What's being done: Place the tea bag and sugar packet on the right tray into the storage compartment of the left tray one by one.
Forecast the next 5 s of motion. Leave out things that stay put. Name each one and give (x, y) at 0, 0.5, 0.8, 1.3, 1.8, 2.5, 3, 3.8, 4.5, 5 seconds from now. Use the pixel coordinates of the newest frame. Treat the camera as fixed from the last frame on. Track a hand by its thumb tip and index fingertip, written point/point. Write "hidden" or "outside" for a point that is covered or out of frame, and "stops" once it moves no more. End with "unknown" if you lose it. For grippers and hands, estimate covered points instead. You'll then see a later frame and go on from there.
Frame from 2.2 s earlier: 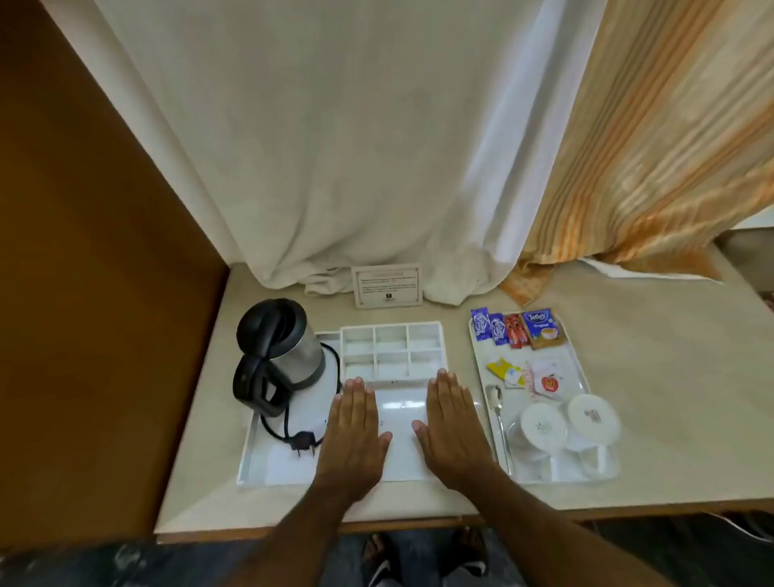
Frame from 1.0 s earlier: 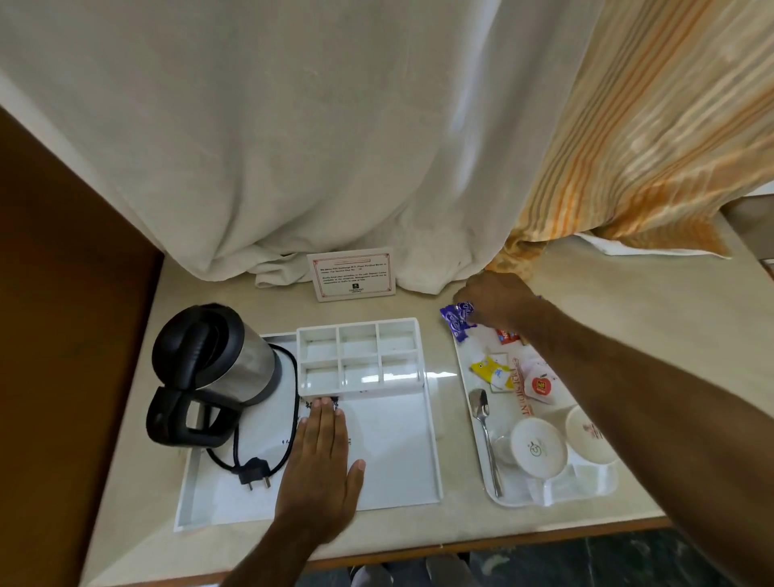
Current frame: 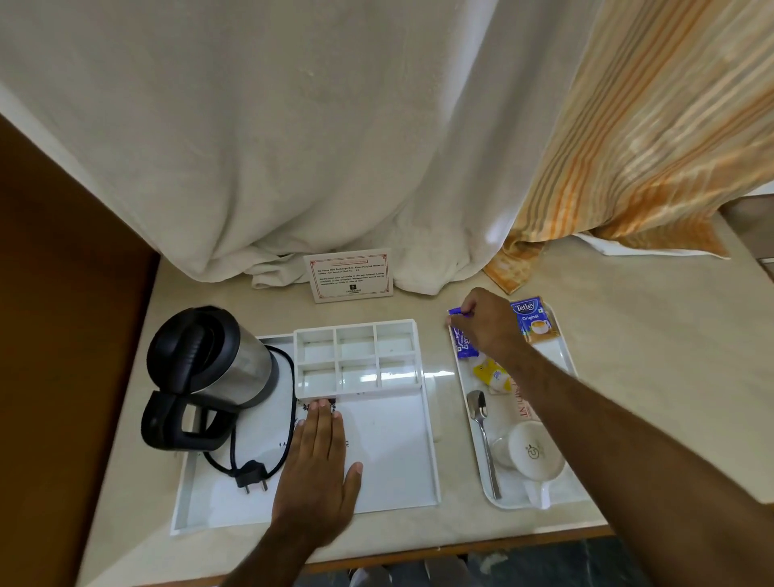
blue creamer sachets: (463, 336) (367, 307) (311, 343) stops
red coffee sachets: (500, 331) (500, 331) (500, 331) (500, 331) (500, 331) (470, 328) (461, 332) (459, 350) (430, 298) (361, 338)
right hand: (446, 318)/(466, 312) (357, 277)/(364, 280) (294, 316)/(313, 319) (295, 327)/(318, 335) (456, 297)/(451, 270) (482, 312)/(483, 300) (466, 322)/(470, 323) (454, 340)/(461, 329) (425, 309)/(427, 289) (395, 321)/(397, 274)

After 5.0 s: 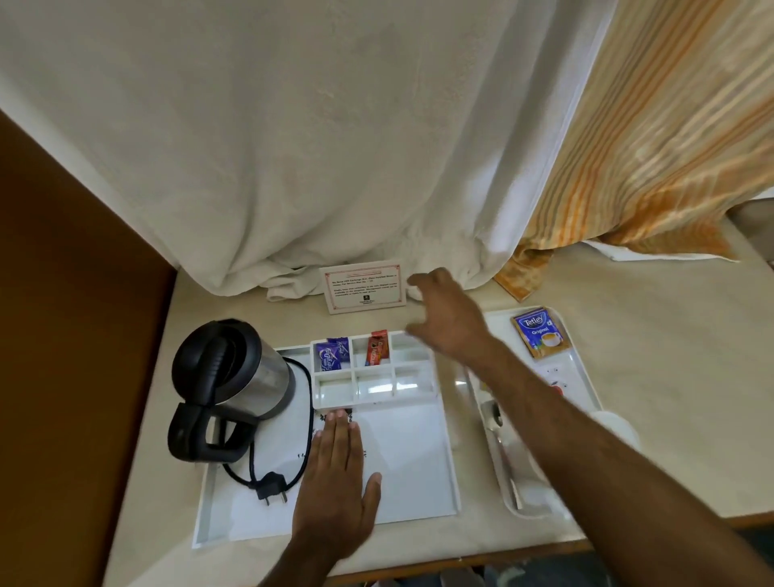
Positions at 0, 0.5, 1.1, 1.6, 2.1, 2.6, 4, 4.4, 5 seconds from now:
blue Tetley tea bags: (539, 333) (536, 335) (534, 338) (531, 326) (417, 323) (398, 343) (410, 345) stops
yellow and white sachets: (504, 382) (504, 382) (504, 382) (504, 382) (504, 382) hidden (332, 380) stops
right hand: (411, 331)/(411, 284) (554, 348)/(528, 315) (549, 348)/(521, 317) (541, 336)/(525, 306) (418, 339)/(406, 326) (398, 349)/(408, 310) (342, 377)/(340, 349) (391, 338)/(399, 328) (540, 378)/(548, 372)

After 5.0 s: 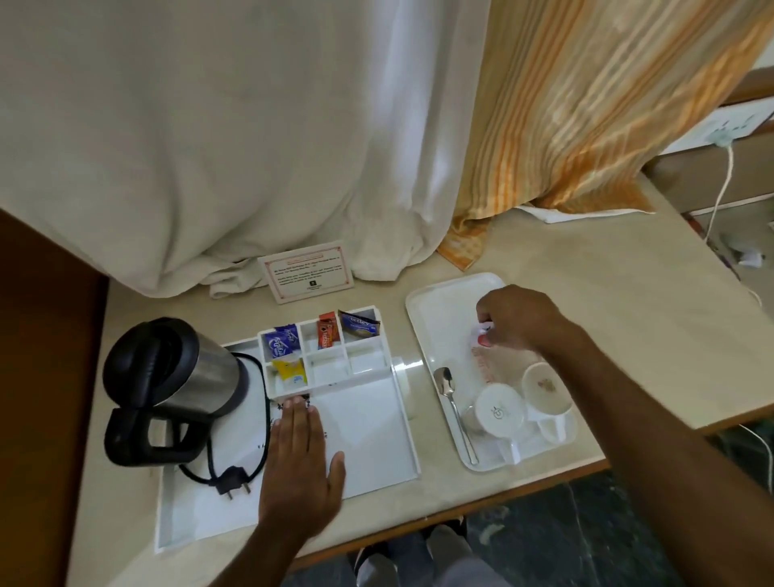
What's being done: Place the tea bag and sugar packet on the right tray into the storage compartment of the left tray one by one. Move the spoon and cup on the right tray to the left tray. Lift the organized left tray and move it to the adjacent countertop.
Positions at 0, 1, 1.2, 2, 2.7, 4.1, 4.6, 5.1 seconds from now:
blue creamer sachets: (282, 340) (282, 340) (282, 340) (282, 340) (282, 340) (282, 340) (284, 342) (266, 445)
red coffee sachets: (327, 330) (327, 330) (327, 330) (327, 330) (327, 330) (327, 330) (328, 330) (330, 423)
blue Tetley tea bags: (359, 323) (359, 323) (359, 323) (359, 323) (359, 323) (359, 323) (363, 324) (382, 418)
yellow and white sachets: (289, 369) (289, 369) (289, 369) (289, 369) (289, 369) (289, 369) (293, 374) (284, 493)
white sugar packets with red logo: (485, 335) (327, 365) (327, 365) (327, 365) (327, 365) (327, 365) (332, 366) (339, 478)
metal spoon: (455, 410) (458, 419) (452, 410) (388, 435) (390, 427) (390, 427) (398, 433) outside
white mug with dark logo: (497, 413) (497, 413) (497, 413) (497, 413) (497, 410) (300, 429) (309, 430) (314, 579)
white mug with red logo: (545, 391) (545, 391) (545, 391) (545, 391) (533, 388) (357, 421) (365, 420) (399, 570)
large white tray with compartments: (284, 426) (284, 426) (284, 426) (284, 426) (284, 426) (282, 424) (290, 430) (288, 575)
steel and black electric kettle: (173, 380) (173, 380) (173, 380) (173, 380) (173, 380) (173, 380) (175, 378) (95, 545)
left hand: (338, 453)/(310, 409) (339, 451)/(308, 408) (338, 451)/(308, 408) (338, 452)/(308, 408) (524, 430)/(491, 380) (171, 461)/(163, 449) (176, 449)/(169, 444) outside
right hand: (482, 339)/(489, 332) (446, 370)/(444, 357) (442, 367)/(445, 368) (374, 375)/(379, 358) (521, 416)/(521, 358) (370, 371)/(383, 378) (380, 374)/(394, 384) (422, 491)/(436, 495)

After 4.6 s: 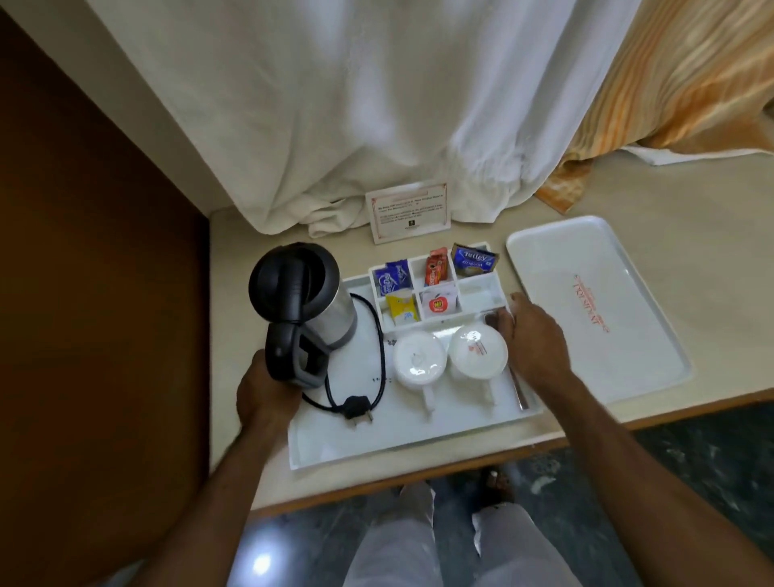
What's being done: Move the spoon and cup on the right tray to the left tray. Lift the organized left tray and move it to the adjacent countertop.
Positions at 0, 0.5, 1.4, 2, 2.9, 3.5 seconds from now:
blue creamer sachets: (392, 277) (412, 359) outside outside outside outside
red coffee sachets: (435, 266) (471, 337) outside outside outside outside
blue Tetley tea bags: (474, 260) (531, 333) outside outside outside outside
yellow and white sachets: (402, 307) (430, 404) outside outside outside outside
white sugar packets with red logo: (439, 301) (482, 393) outside outside outside outside
metal spoon: (510, 366) (600, 499) outside outside outside outside
white mug with dark logo: (420, 361) (463, 480) outside outside outside outside
white mug with red logo: (478, 352) (553, 475) outside outside outside outside
large white tray with compartments: (399, 361) (431, 468) outside outside outside outside
steel and black electric kettle: (302, 303) (286, 423) outside outside outside outside
left hand: (290, 374)/(282, 369) (251, 504)/(259, 517) outside outside outside outside
right hand: (498, 306)/(506, 319) (570, 407)/(579, 413) outside outside outside outside

